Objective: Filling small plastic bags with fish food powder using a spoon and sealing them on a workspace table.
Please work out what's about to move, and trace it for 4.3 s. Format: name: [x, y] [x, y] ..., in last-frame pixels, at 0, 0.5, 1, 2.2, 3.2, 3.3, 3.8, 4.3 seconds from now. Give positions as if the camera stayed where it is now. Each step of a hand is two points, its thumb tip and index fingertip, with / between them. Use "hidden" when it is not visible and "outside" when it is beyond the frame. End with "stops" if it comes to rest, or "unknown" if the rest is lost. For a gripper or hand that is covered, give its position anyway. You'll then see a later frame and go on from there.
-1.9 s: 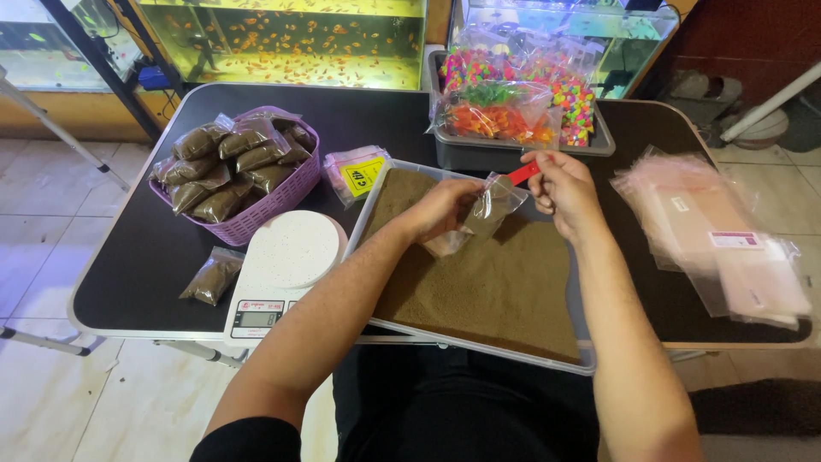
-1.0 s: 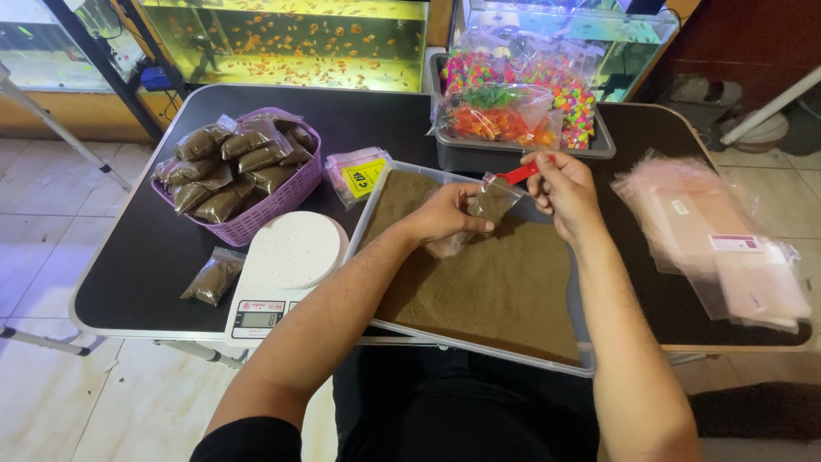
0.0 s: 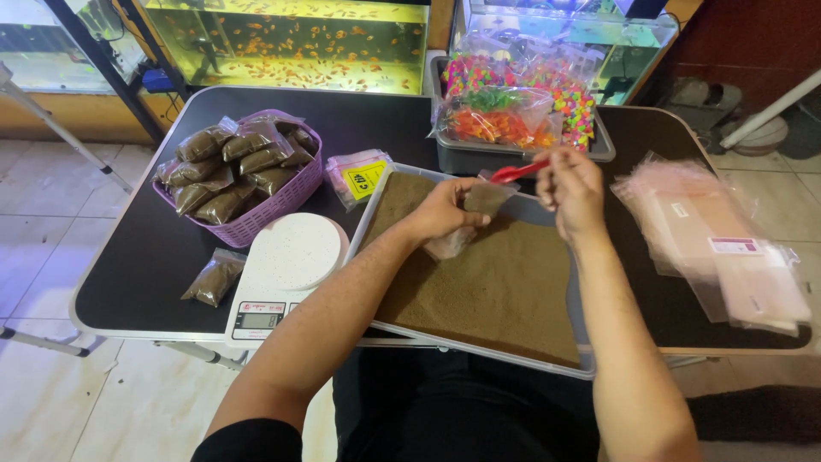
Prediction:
red plastic spoon: [517, 172] [510, 262] [480, 259] [506, 173] [499, 179] [498, 177] [518, 197] [511, 200]
small zip bag of fish food: [482, 203] [454, 169] [454, 176] [475, 202] [475, 201] [474, 201] [478, 191] [485, 197]
left hand: [490, 220]/[494, 188] [486, 180]/[465, 153] [480, 175]/[468, 166] [499, 213]/[489, 195] [498, 212]/[489, 191] [496, 211]/[487, 190] [494, 183]/[493, 166] [483, 168]/[502, 168]
right hand: [557, 150]/[540, 156] [497, 231]/[500, 244] [476, 226]/[468, 238] [542, 148]/[525, 153] [521, 157]/[506, 164] [523, 157]/[509, 164] [534, 161]/[529, 167] [506, 184]/[502, 182]

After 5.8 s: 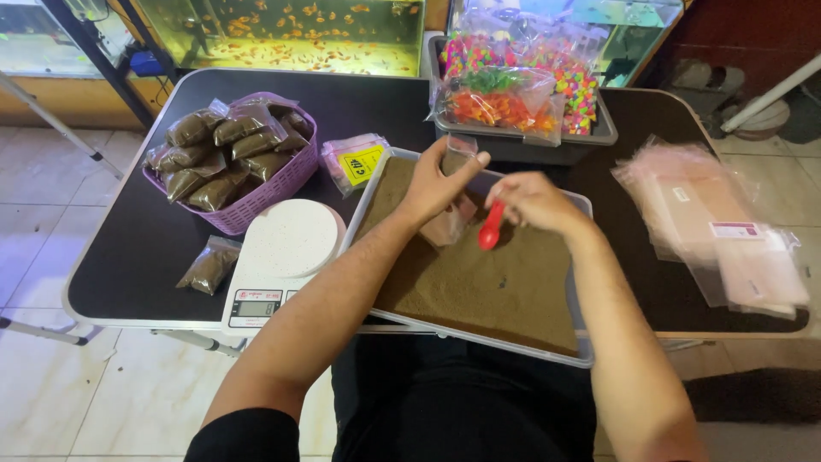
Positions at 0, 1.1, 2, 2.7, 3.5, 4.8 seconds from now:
red plastic spoon: [491, 226] [525, 156] [504, 161] [490, 235] [530, 163] [469, 235]
small zip bag of fish food: [457, 158] [476, 184] [478, 183] [451, 157] [473, 178] [453, 159]
left hand: [486, 151]/[472, 150] [503, 192]/[492, 176] [501, 197]/[488, 183] [484, 154]/[467, 139] [496, 185]/[484, 167] [480, 152]/[465, 142]
right hand: [496, 189]/[492, 201] [563, 133]/[546, 136] [532, 141]/[511, 148] [487, 198]/[481, 209] [566, 137]/[548, 139] [474, 204]/[471, 213]

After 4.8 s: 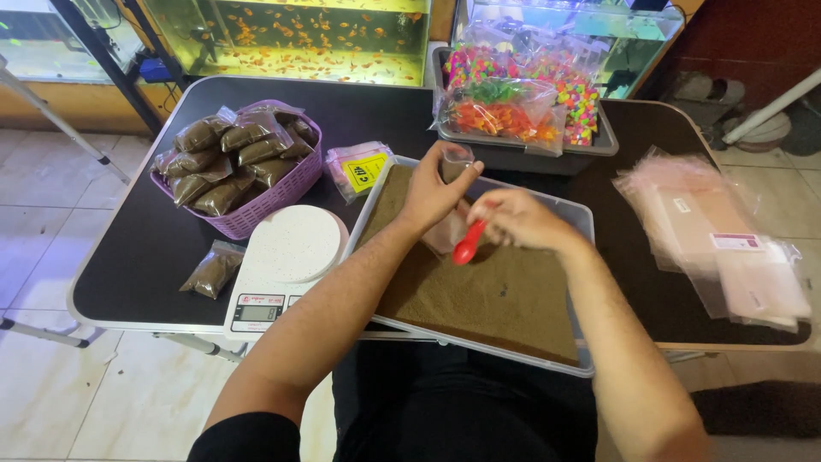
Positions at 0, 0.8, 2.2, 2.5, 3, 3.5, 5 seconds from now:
red plastic spoon: [470, 241] [521, 166] [510, 250] stops
small zip bag of fish food: [454, 166] [475, 188] [456, 197] [465, 211] [498, 194] [490, 190] [500, 195]
left hand: [481, 160]/[466, 149] [499, 197]/[488, 180] [448, 137]/[505, 144] [455, 146]/[518, 199] [499, 158]/[509, 171] [485, 153]/[492, 150] [487, 181]/[489, 177]
right hand: [475, 210]/[472, 219] [559, 144]/[544, 145] [518, 181]/[515, 174] [495, 193]/[486, 176] [519, 168]/[516, 166] [515, 166]/[514, 167] [517, 173]/[515, 171]

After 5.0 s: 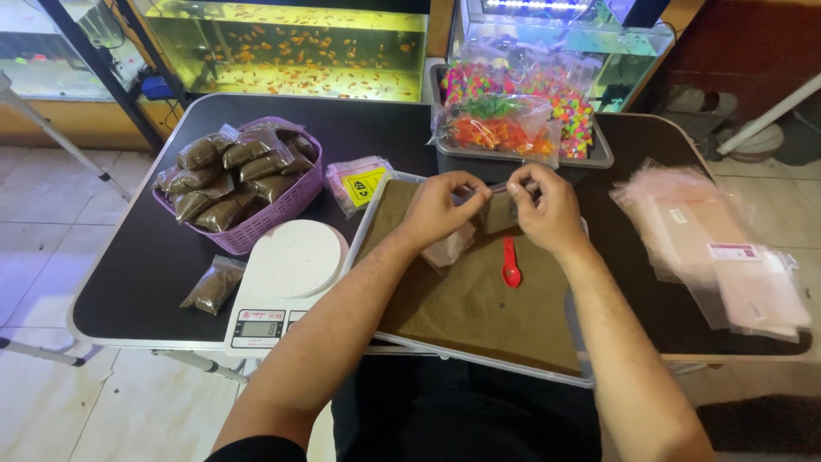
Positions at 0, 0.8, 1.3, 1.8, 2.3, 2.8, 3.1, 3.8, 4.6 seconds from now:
small zip bag of fish food: [498, 209] [490, 211] [484, 198] [377, 180] [268, 266] [283, 261] [283, 261] [287, 261] [170, 275]
left hand: [484, 195]/[486, 192] [486, 195]/[484, 194] [498, 209]/[492, 182] [395, 203]/[384, 174] [293, 266]/[275, 253] [245, 242]/[229, 223] [237, 250]/[234, 238] [278, 251]/[267, 234] [183, 282]/[159, 279]
right hand: [513, 187]/[511, 186] [499, 187]/[498, 184] [509, 177]/[509, 179] [492, 201]/[491, 207] [485, 214]/[483, 219] [486, 215]/[484, 219] [485, 212]/[486, 225] [486, 217]/[485, 229] [487, 219]/[486, 232]

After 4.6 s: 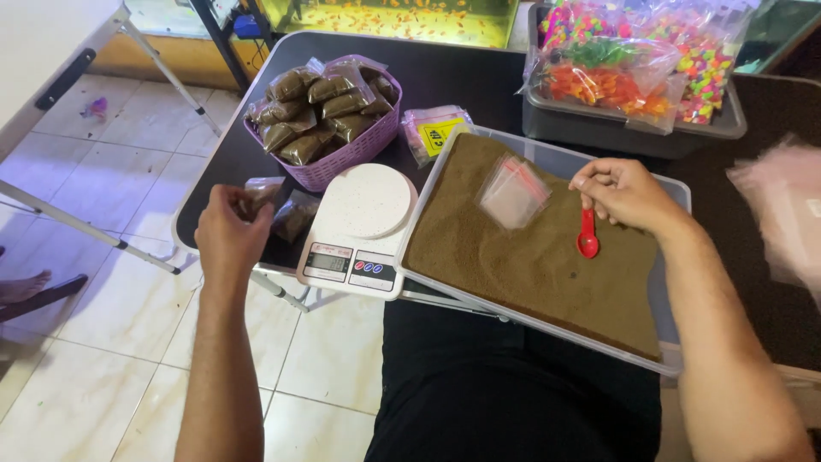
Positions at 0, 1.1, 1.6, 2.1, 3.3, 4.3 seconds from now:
red plastic spoon: [588, 235] [585, 238] [580, 211] [585, 204] [606, 201] [569, 182]
small clear zip bag: hidden hidden [536, 164] [541, 197] [553, 171] [539, 145]
left hand: [267, 207]/[247, 201] [526, 170]/[515, 172] [540, 177]/[528, 169] [537, 169]/[532, 171] [529, 154]/[537, 153] [557, 124]/[556, 125]
right hand: [577, 180]/[573, 195] [585, 217]/[600, 222] [592, 196]/[588, 193] [579, 182]/[578, 176] [585, 176]/[585, 173] [586, 181]/[578, 158]

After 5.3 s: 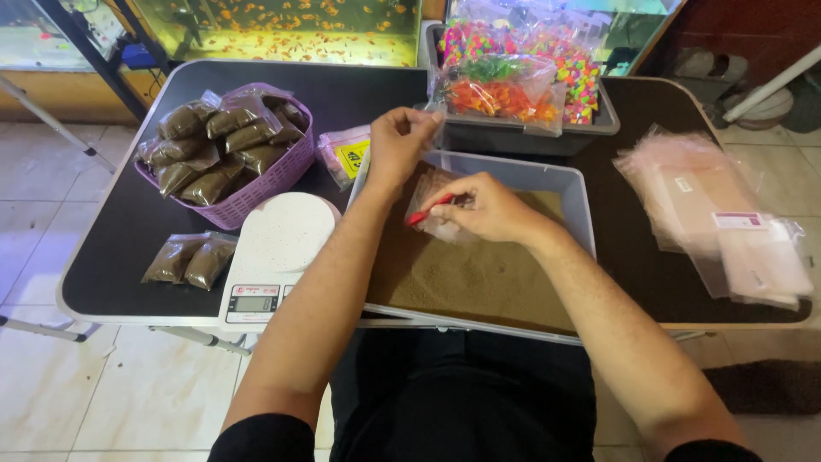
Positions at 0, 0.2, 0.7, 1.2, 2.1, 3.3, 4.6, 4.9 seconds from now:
red plastic spoon: [430, 210] [397, 259] [445, 221] [474, 217] [503, 164] [502, 161] [503, 183] [497, 202]
small clear zip bag: [430, 128] [430, 129] [436, 137] [452, 152] [458, 199] [481, 181] [473, 169] [456, 152]
left hand: [441, 115]/[431, 120] [437, 114]/[429, 121] [440, 121]/[442, 126] [465, 157]/[460, 144] [480, 188]/[477, 175] [485, 162]/[493, 167] [477, 139]/[485, 152] [464, 130]/[460, 134]
right hand: [432, 209]/[420, 205] [404, 258]/[387, 254] [453, 207]/[443, 209] [475, 193]/[467, 198] [522, 140]/[516, 143] [516, 140]/[508, 147] [502, 154]/[501, 160] [498, 159]/[493, 175]

